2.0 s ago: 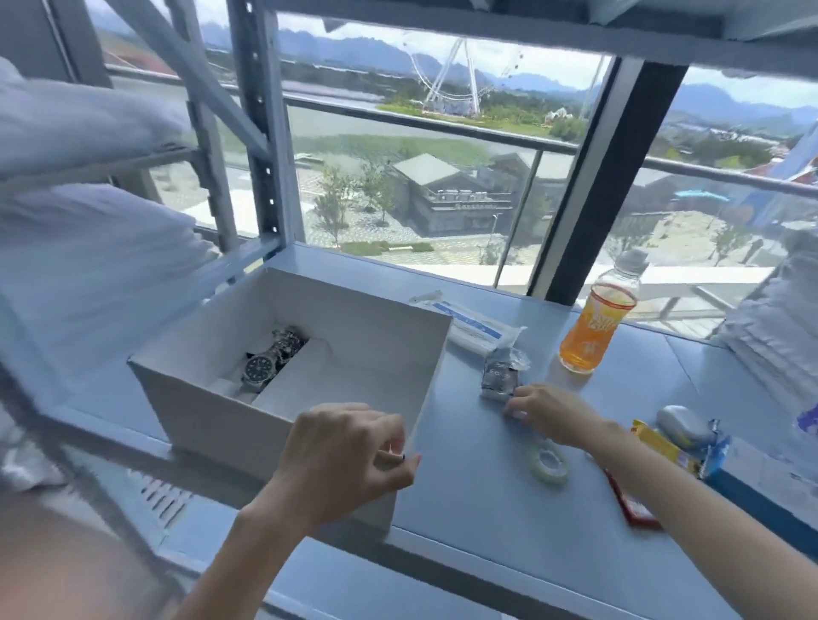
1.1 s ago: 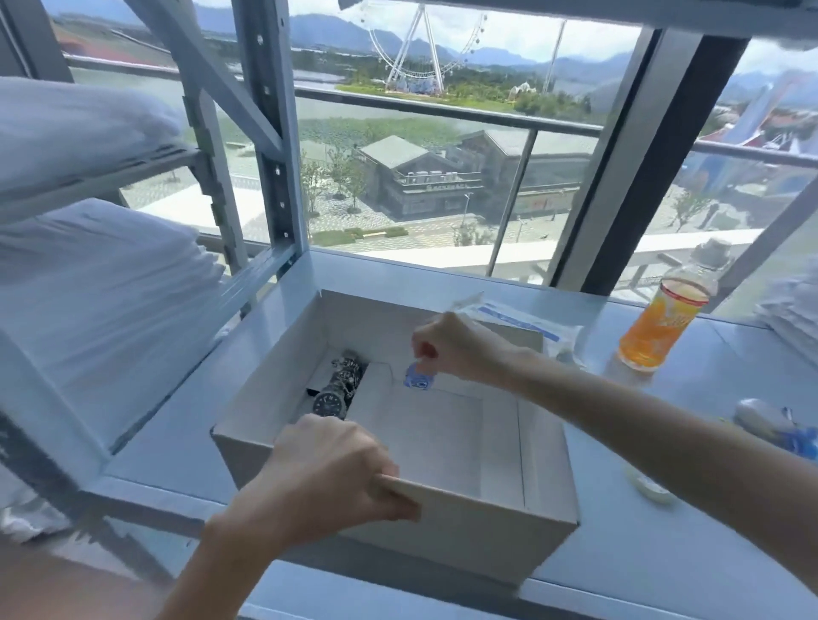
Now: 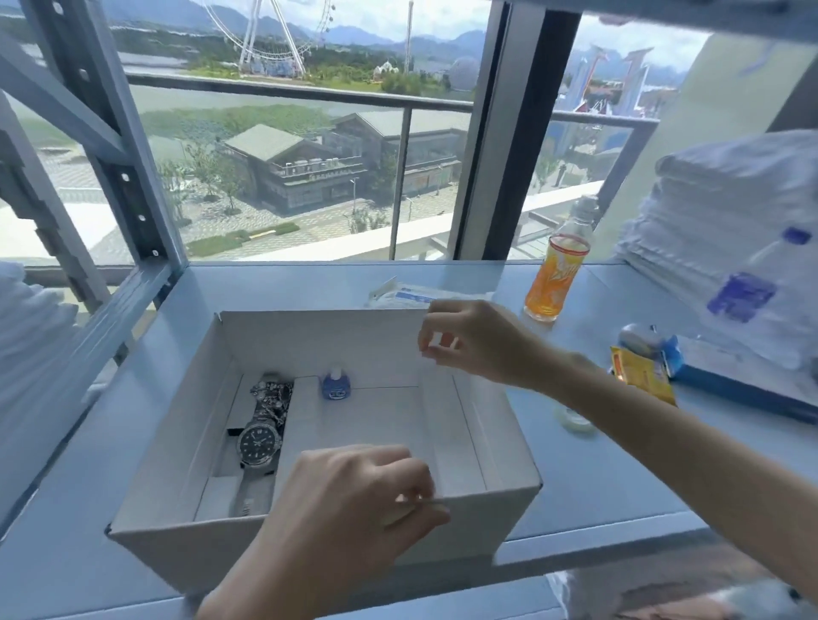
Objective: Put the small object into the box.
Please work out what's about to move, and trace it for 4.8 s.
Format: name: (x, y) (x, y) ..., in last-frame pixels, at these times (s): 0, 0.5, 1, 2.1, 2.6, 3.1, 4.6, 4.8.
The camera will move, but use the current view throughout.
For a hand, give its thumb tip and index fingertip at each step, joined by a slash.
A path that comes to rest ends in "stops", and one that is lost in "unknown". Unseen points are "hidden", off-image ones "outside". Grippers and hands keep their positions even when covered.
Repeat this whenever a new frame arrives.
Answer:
clear tape roll: (575, 419) (575, 419) (586, 417) (586, 356) (405, 381) (396, 400) (372, 407) (372, 407)
left hand: (451, 505)/(414, 502) (635, 469)/(617, 471) (590, 450)/(576, 425) (628, 387)/(571, 337) (427, 442)/(385, 430) (392, 442)/(363, 496) (396, 446)/(376, 497) (513, 460)/(472, 484)
right hand: (427, 352)/(429, 350) (653, 425)/(657, 425) (675, 432)/(671, 433) (599, 323)/(565, 326) (405, 348)/(400, 358) (392, 371)/(388, 371) (481, 333)/(471, 336) (552, 348)/(542, 349)

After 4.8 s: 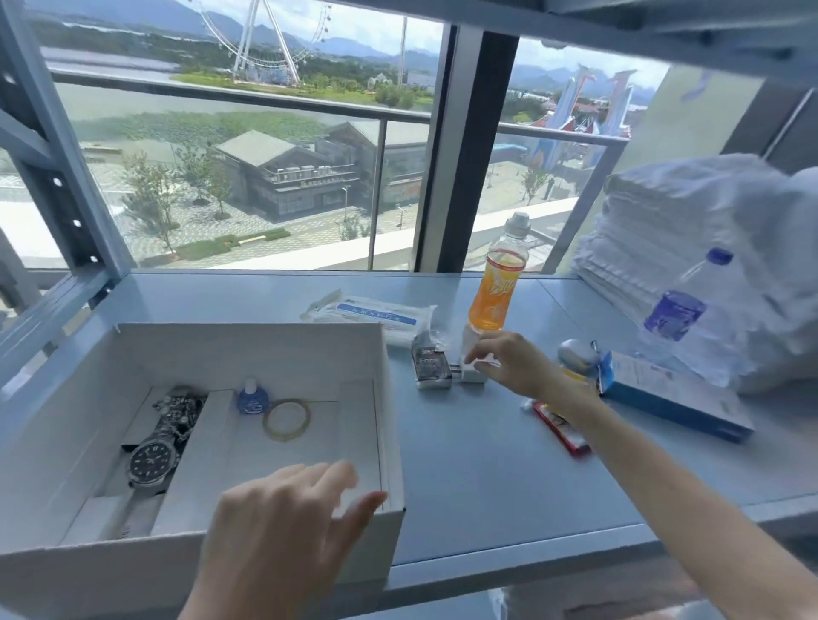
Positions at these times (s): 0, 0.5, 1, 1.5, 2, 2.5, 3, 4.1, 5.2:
white cardboard box: (217, 454) (217, 454) (213, 461) (279, 455) (312, 452) (315, 448) (212, 450) stops
coiled white cable: hidden (498, 376) (452, 319) (195, 408) (140, 516) (130, 510) stops
yellow snack packet: (578, 378) (578, 378) (578, 378) hidden hidden hidden hidden (522, 410) (475, 484)
white pen: (529, 405) (529, 405) (529, 405) (529, 405) (529, 405) (529, 405) (529, 405) (529, 405) (510, 411)
left hand: (376, 484)/(344, 508) (408, 496)/(373, 517) (413, 514)/(360, 533) (38, 547)/(12, 554) (32, 536)/(13, 556) (83, 533)/(56, 550) (415, 521)/(405, 457) (472, 482)/(457, 442) (466, 478)/(453, 444)
right hand: (477, 364)/(468, 364) (492, 379)/(492, 376) (464, 327)/(465, 312) (191, 421)/(174, 431) (141, 516)/(120, 521) (155, 483)/(136, 482) (450, 376)/(444, 373) (521, 453)/(512, 414) (513, 406)/(499, 400)

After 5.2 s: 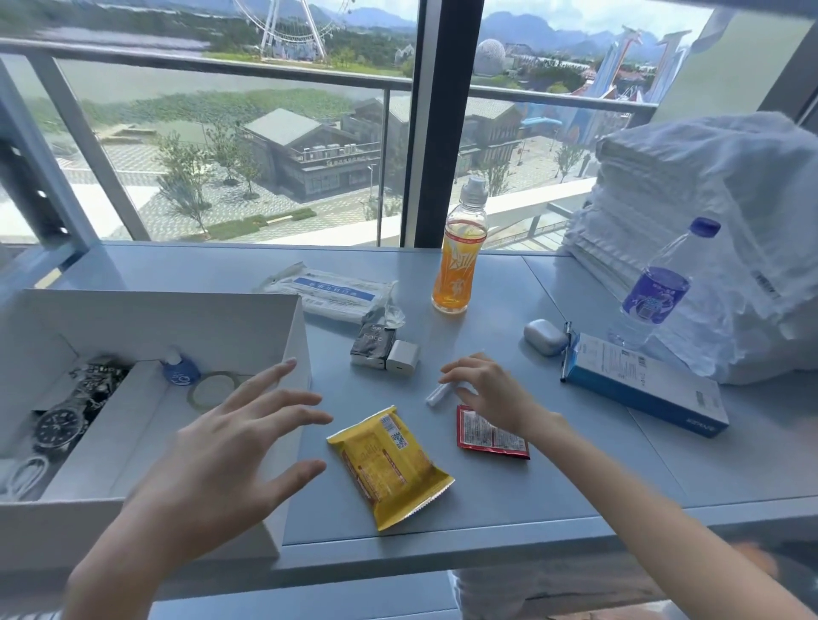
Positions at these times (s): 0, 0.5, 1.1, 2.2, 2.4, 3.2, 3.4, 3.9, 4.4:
white cardboard box: (147, 422) (147, 422) (147, 422) (147, 422) (147, 422) (147, 422) (147, 422) (200, 419) (213, 423)
white pen: (441, 392) (474, 369) (502, 392) (502, 392) (476, 390) (359, 306) (188, 298) (129, 412) (192, 454)
black pen: (565, 350) (565, 350) (565, 350) (503, 401) (492, 396) (363, 317) (218, 312) (146, 404) (194, 447)
white earbud case: (544, 336) (544, 336) (514, 319) stops
left hand: (327, 461)/(337, 424) (328, 460)/(338, 426) (327, 462)/(337, 427) (326, 463)/(336, 426) (325, 463)/(336, 424) (194, 446)/(220, 432) (81, 472)/(94, 498) (31, 496)/(3, 524) (19, 490)/outside
right hand: (456, 388)/(442, 381) (484, 377)/(485, 368) (527, 358)/(514, 346) (487, 400)/(496, 393) (481, 397)/(497, 390) (364, 318)/(368, 309) (225, 311)/(244, 263) (160, 394)/(148, 329) (223, 422)/(213, 426)

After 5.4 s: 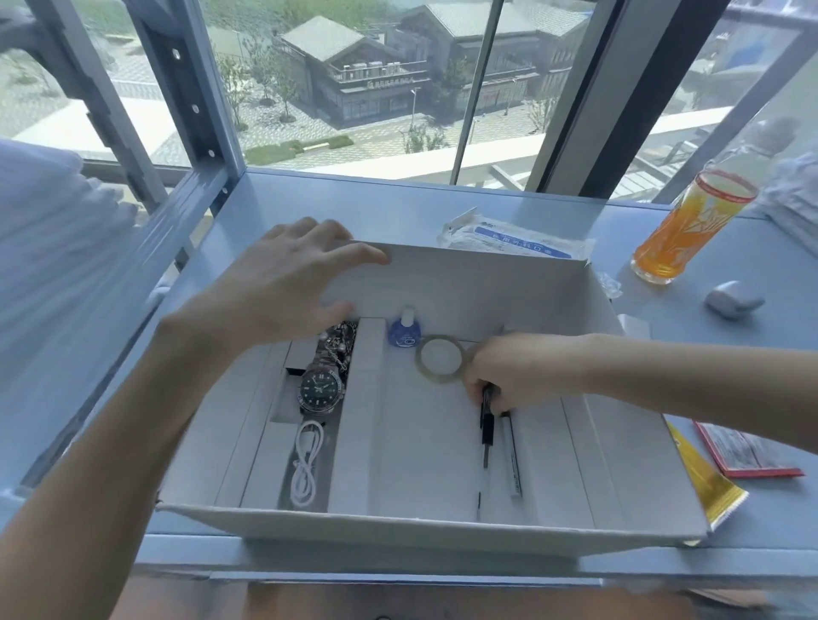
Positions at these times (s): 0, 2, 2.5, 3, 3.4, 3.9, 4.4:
white cardboard box: (422, 403) (447, 469) (436, 436) (437, 441) (443, 443) (447, 462) (487, 473)
yellow snack packet: (706, 483) (706, 483) (706, 483) (700, 500) (751, 371) (673, 388) (501, 503)
white pen: (510, 441) (591, 548) stops
black pen: (486, 435) (567, 521) stops
left hand: (358, 308)/(386, 253) (414, 353)/(440, 274) (444, 327)/(468, 277) (439, 331)/(461, 278) (450, 331)/(472, 277) (421, 324)/(427, 279) (416, 349)/(451, 283)
right hand: (492, 402)/(474, 401) (534, 492)/(511, 493) (703, 427)/(696, 395) (636, 492)/(617, 410) (727, 413)/(708, 329) (624, 378)/(625, 335) (478, 461)/(480, 466)

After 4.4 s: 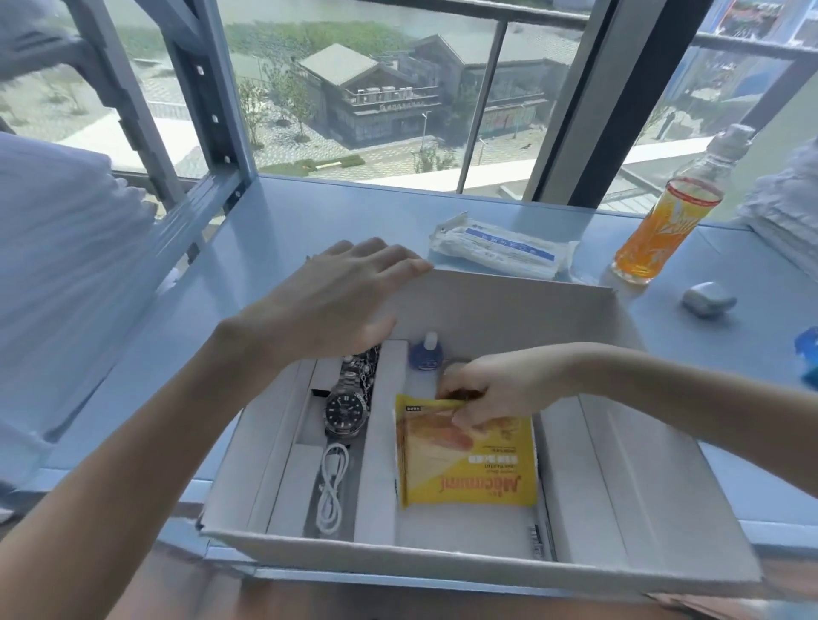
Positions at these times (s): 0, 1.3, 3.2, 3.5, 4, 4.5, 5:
yellow snack packet: (467, 451) (478, 392) (463, 454) (463, 357) (375, 333) (305, 378) (310, 360)
left hand: (397, 318)/(430, 260) (399, 317)/(428, 262) (359, 341)/(363, 339) (427, 329)/(413, 309) (354, 335)/(352, 310) (312, 398)/(308, 401) (302, 416)/(299, 398)
right hand: (449, 419)/(451, 423) (473, 378)/(461, 355) (457, 430)/(429, 399) (475, 332)/(475, 302) (410, 301)/(401, 285) (310, 314)/(306, 307) (324, 296)/(326, 288)

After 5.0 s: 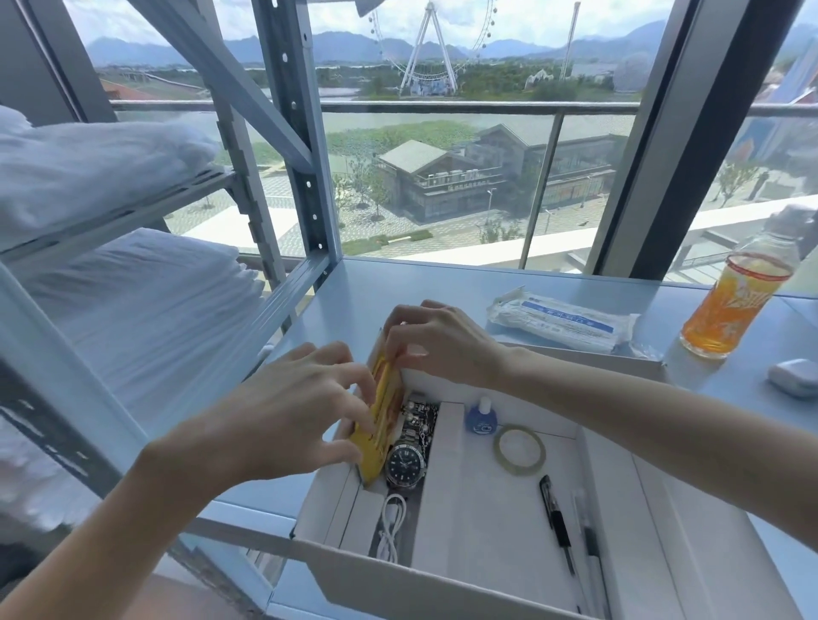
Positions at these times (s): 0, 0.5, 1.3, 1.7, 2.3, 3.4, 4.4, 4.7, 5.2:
white cardboard box: (524, 492) (524, 492) (524, 492) (524, 492) (524, 492) (541, 494) stops
red and silver sachet: outside outside outside outside outside (433, 427) (435, 443) (448, 454) (353, 501)
left hand: (370, 458)/(368, 445) (396, 442)/(404, 421) outside outside/(794, 465) outside (449, 574)/(371, 572) (446, 574)/(372, 569) (387, 547)/(329, 551) (353, 542)/(320, 545)
right hand: (391, 361)/(393, 354) (444, 368)/(433, 341) outside outside/(817, 489) outside (438, 396)/(436, 401) (463, 437)/(418, 400) (459, 436)/(428, 409) (368, 458)/(364, 462)

